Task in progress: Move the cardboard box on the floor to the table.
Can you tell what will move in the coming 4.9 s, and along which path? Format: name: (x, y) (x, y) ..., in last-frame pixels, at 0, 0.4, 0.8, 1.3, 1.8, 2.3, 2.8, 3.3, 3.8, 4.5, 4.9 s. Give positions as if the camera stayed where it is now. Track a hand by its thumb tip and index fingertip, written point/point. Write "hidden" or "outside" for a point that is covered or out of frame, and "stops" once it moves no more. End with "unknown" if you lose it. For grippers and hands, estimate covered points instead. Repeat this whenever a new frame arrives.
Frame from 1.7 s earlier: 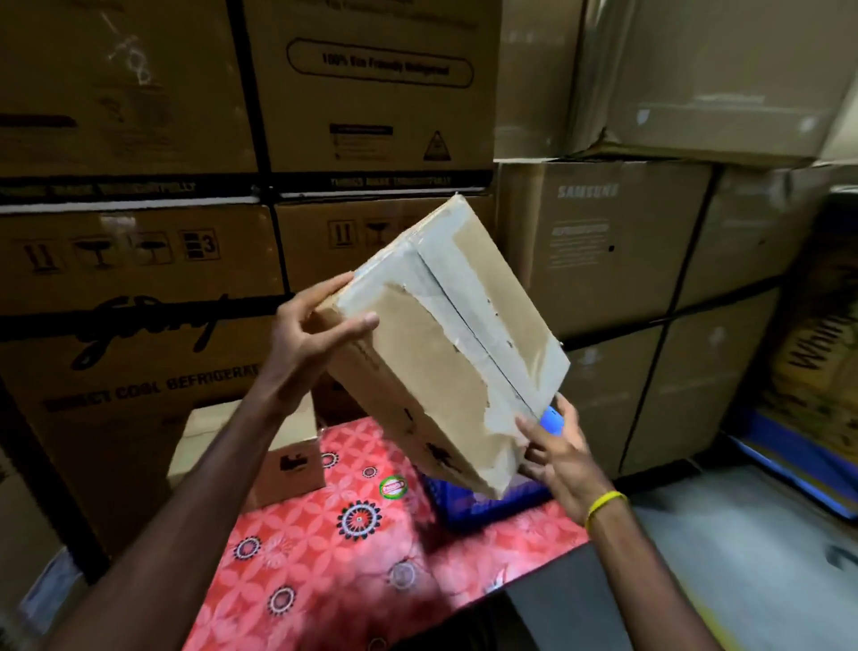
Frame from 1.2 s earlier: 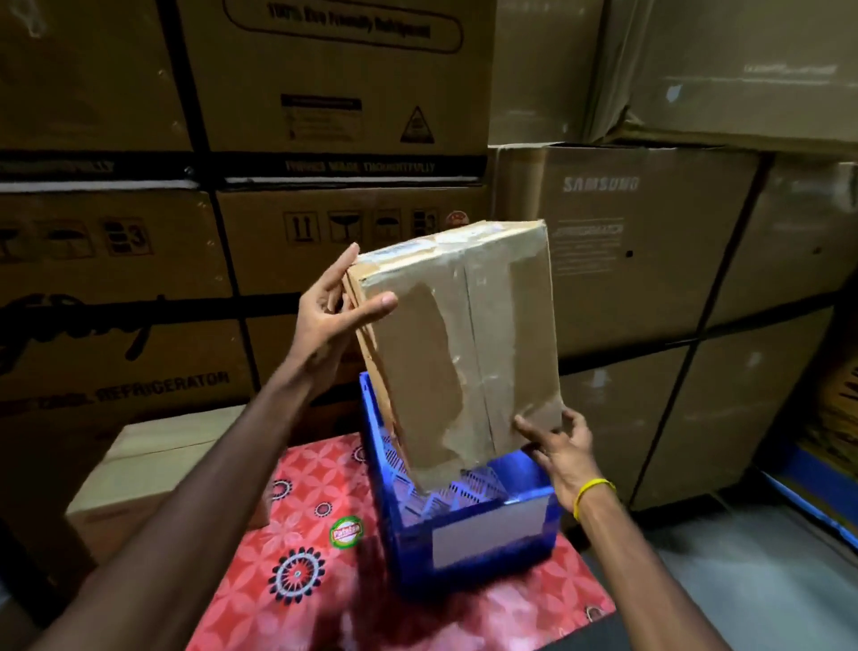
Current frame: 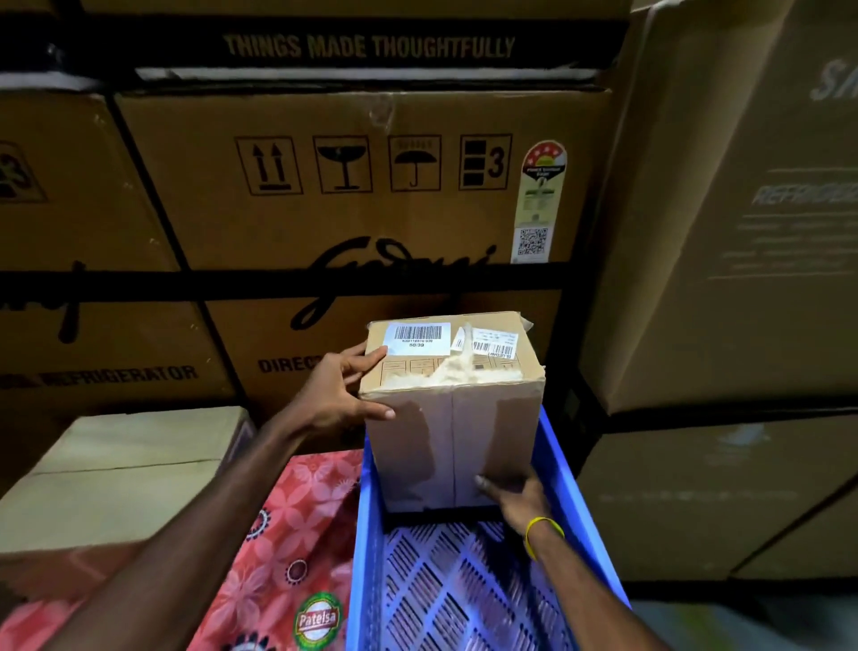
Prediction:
torn brown PICO cardboard box with two barcode labels: (453, 405) (454, 411) (454, 418) (451, 426) stops
left hand: (387, 423)/(379, 355) (400, 432)/(389, 361) (398, 432)/(389, 361) (339, 542)/(341, 472) outside unknown
right hand: (472, 476)/(499, 472) (470, 494)/(498, 476) (463, 487)/(498, 479) (465, 528)/(485, 500) outside outside unknown

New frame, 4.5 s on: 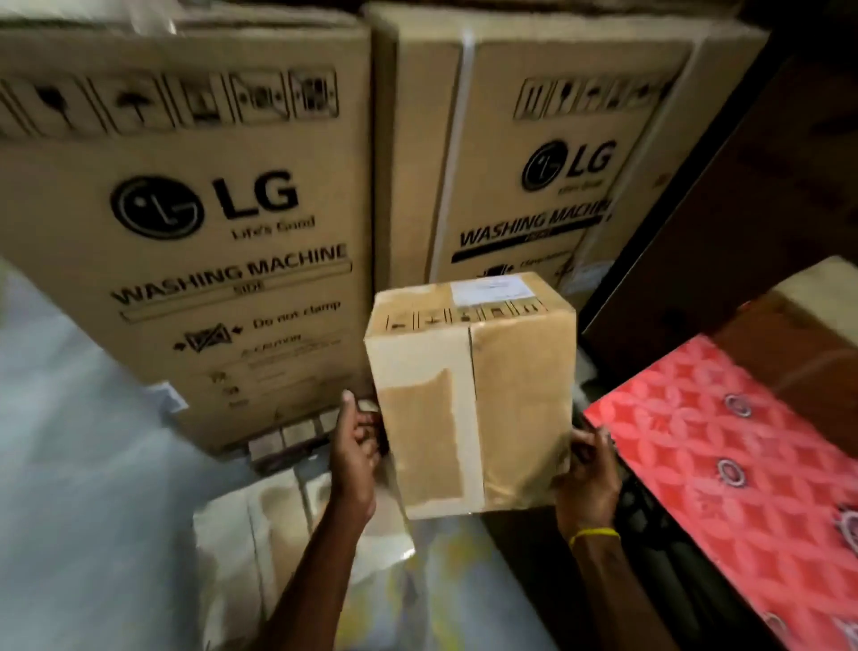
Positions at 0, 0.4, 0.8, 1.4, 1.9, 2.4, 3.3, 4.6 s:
gashed brown PICO cardboard box with white shipping label: (472, 396) (783, 356) outside outside outside outside outside outside
left hand: (360, 396)/(390, 416) (613, 260)/(605, 299) outside outside outside outside outside outside
right hand: (585, 423)/(561, 436) outside outside outside outside outside unknown

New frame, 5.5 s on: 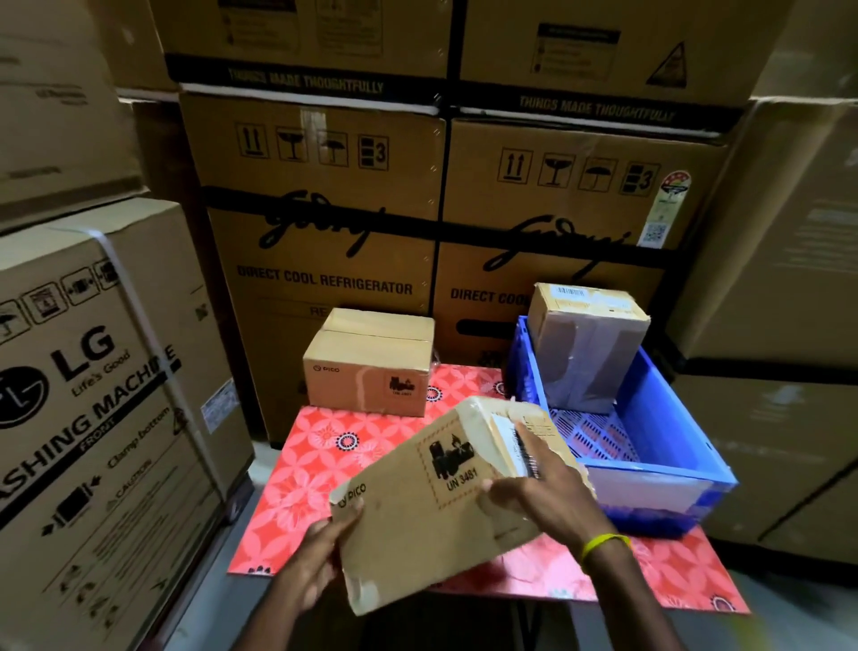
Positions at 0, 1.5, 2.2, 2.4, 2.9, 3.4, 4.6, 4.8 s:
gashed brown PICO cardboard box with white shipping label: (449, 499) (413, 411) (432, 432) (433, 432) (429, 378) (431, 417) (460, 434) (464, 430)
left hand: (376, 518)/(364, 518) (364, 405)/(310, 386) (399, 421)/(317, 408) (402, 424)/(317, 403) (363, 446)/(316, 394) (373, 467)/(332, 415) (398, 486)/(354, 419) (403, 481)/(355, 415)
right hand: (487, 485)/(513, 417) (487, 478)/(518, 423) (499, 420)/(523, 440) (497, 422)/(525, 437) (539, 402)/(525, 406) (524, 459)/(525, 430) (496, 409)/(581, 433) (478, 418)/(584, 430)

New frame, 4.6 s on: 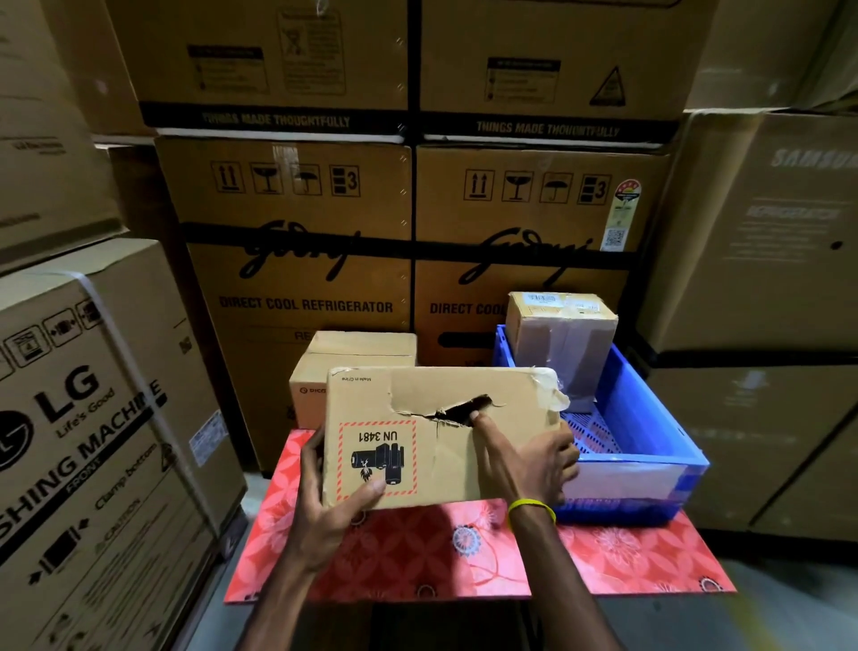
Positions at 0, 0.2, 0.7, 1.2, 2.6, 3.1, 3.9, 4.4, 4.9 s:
gashed brown PICO cardboard box with white shipping label: (440, 436) (443, 433) (446, 430) (492, 352) hidden hidden (610, 353) (590, 368) (574, 378)
left hand: (383, 490)/(338, 432) (387, 484)/(340, 428) (392, 484)/(363, 435) (420, 384)/(403, 306) unknown
right hand: (471, 410)/(553, 427) (454, 420)/(556, 423) (460, 419)/(568, 409) (630, 362)/(595, 383) unknown

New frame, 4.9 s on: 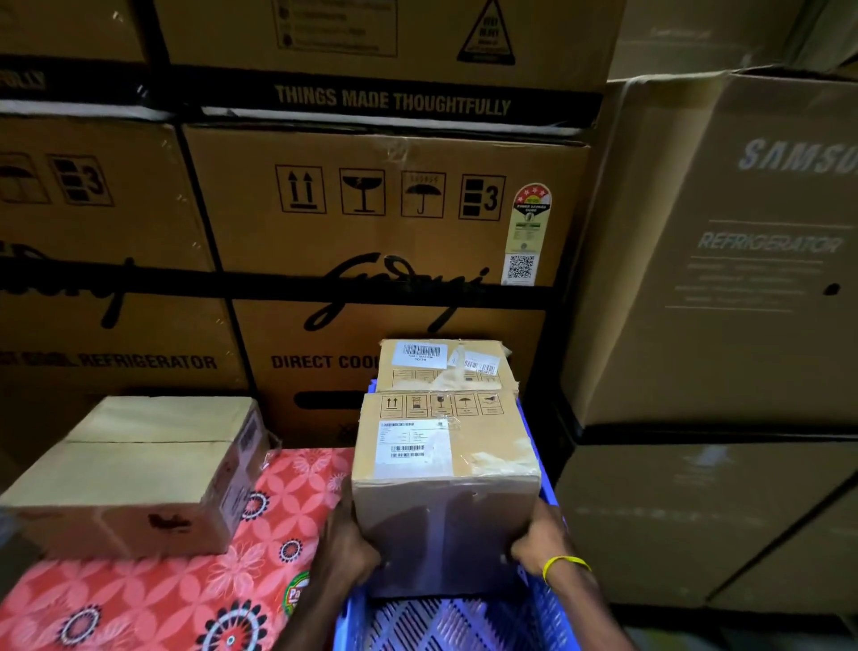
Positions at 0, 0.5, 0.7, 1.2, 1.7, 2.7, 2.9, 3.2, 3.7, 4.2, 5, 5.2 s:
gashed brown PICO cardboard box with white shipping label: (445, 490) (459, 491) (454, 490) (450, 496) (447, 519) hidden hidden hidden hidden hidden hidden hidden
left hand: (377, 568)/(364, 496) (411, 560)/(387, 477) (405, 552)/(385, 482) (415, 565)/(385, 490) (401, 519)/(370, 448) unknown
right hand: (512, 558)/(518, 519) (514, 567)/(526, 527) (501, 556)/(524, 523) (495, 561)/(517, 527) (483, 504)/(543, 454) unknown

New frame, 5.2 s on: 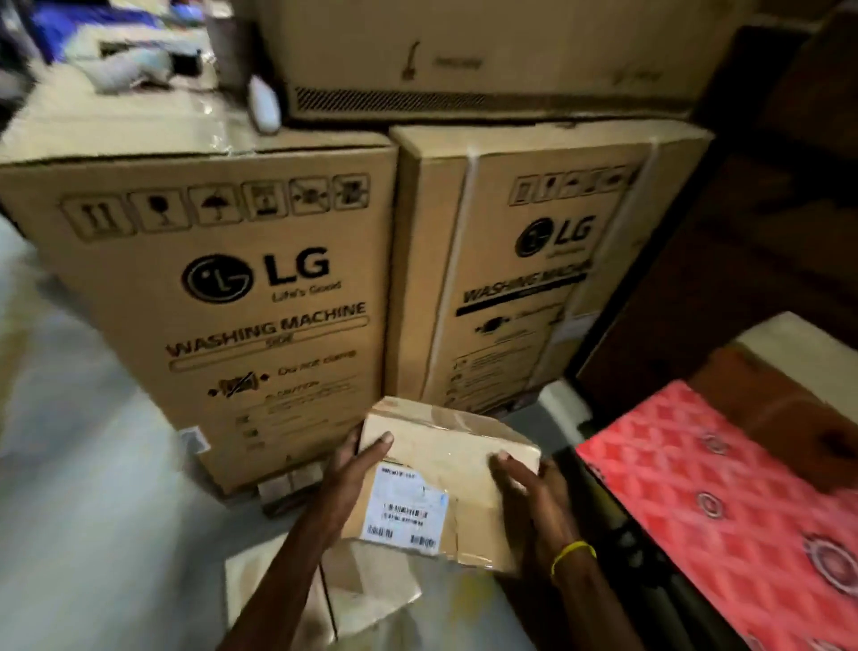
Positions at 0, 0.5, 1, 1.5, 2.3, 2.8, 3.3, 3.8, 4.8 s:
taped brown PICO cardboard box with white labels: (442, 486) (850, 493) outside outside outside outside outside outside outside
left hand: (398, 448)/(398, 432) (829, 433)/(787, 405) outside outside outside/(829, 474) outside outside outside outside
right hand: (486, 463)/(501, 454) outside outside outside outside outside outside outside outside

